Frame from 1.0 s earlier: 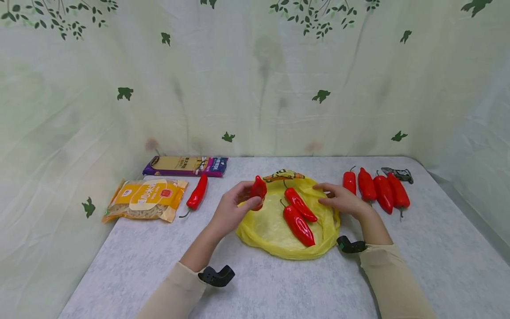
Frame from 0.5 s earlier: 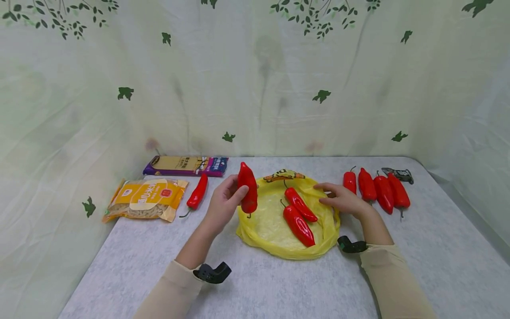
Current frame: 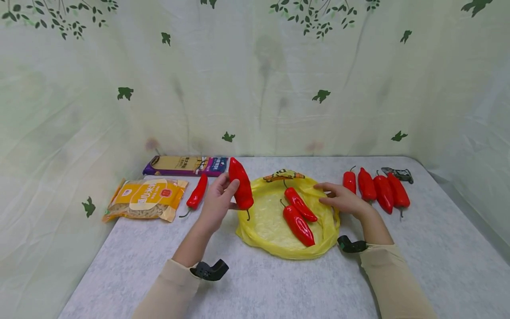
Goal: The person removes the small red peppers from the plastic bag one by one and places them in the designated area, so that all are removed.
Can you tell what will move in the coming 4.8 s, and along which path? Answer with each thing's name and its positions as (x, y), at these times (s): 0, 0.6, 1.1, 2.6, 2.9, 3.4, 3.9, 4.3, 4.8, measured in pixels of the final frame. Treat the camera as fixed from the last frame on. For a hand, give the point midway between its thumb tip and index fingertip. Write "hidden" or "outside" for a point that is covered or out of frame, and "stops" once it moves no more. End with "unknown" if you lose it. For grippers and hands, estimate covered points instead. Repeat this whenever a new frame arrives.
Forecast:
small red pepper: (241, 184) (230, 176) (222, 179) (227, 189) (226, 187) stops
left hand: (233, 176) (223, 174) (214, 175) (219, 194) stops

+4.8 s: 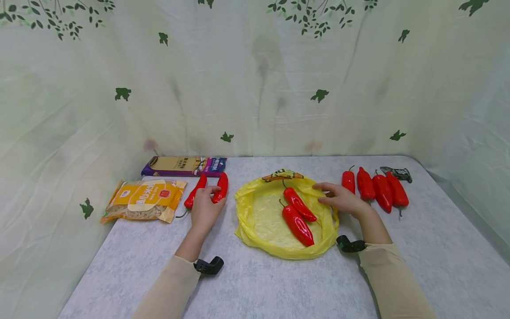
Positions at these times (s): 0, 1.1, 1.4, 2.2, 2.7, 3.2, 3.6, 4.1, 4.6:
left hand: (217, 194) (225, 180) (234, 184) (266, 204) (281, 214) (291, 215) (291, 220) (287, 222) (284, 225)

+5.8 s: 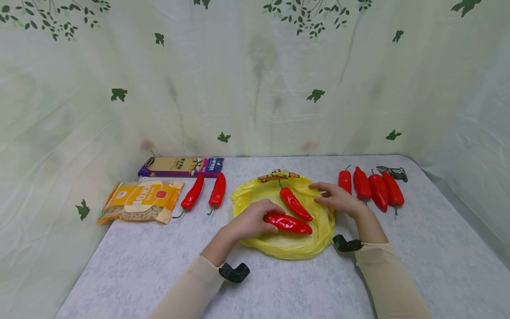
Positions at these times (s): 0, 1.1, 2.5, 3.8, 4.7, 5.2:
small red pepper: (288, 223) (263, 212) (196, 227) (184, 232) stops
left hand: (274, 221) (251, 212) (185, 226) (169, 221) (193, 207) (217, 202)

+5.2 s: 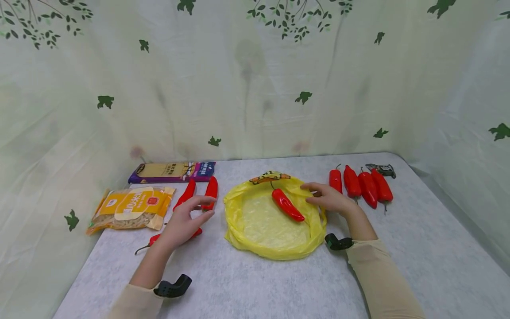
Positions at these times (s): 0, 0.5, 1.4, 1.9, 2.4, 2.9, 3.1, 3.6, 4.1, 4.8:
small red pepper: (287, 205) (287, 205) (287, 205) (287, 205) (289, 209) (286, 212) (286, 214) (285, 217) (281, 217) (266, 216)
left hand: (208, 206) (228, 203) (264, 201) (278, 204) (279, 207) (277, 208) (276, 212) (274, 216) (269, 217) (255, 217)

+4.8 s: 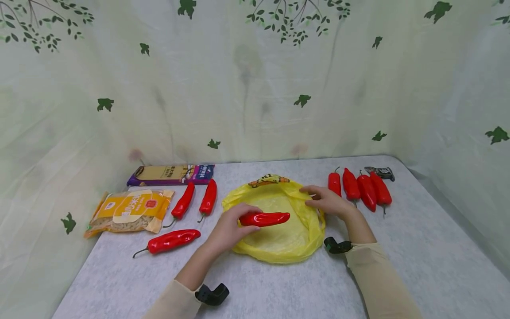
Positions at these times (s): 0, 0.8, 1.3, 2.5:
small red pepper: (265, 219) (234, 226) (215, 235) hidden
left hand: (254, 220) (224, 227) (207, 236) unknown

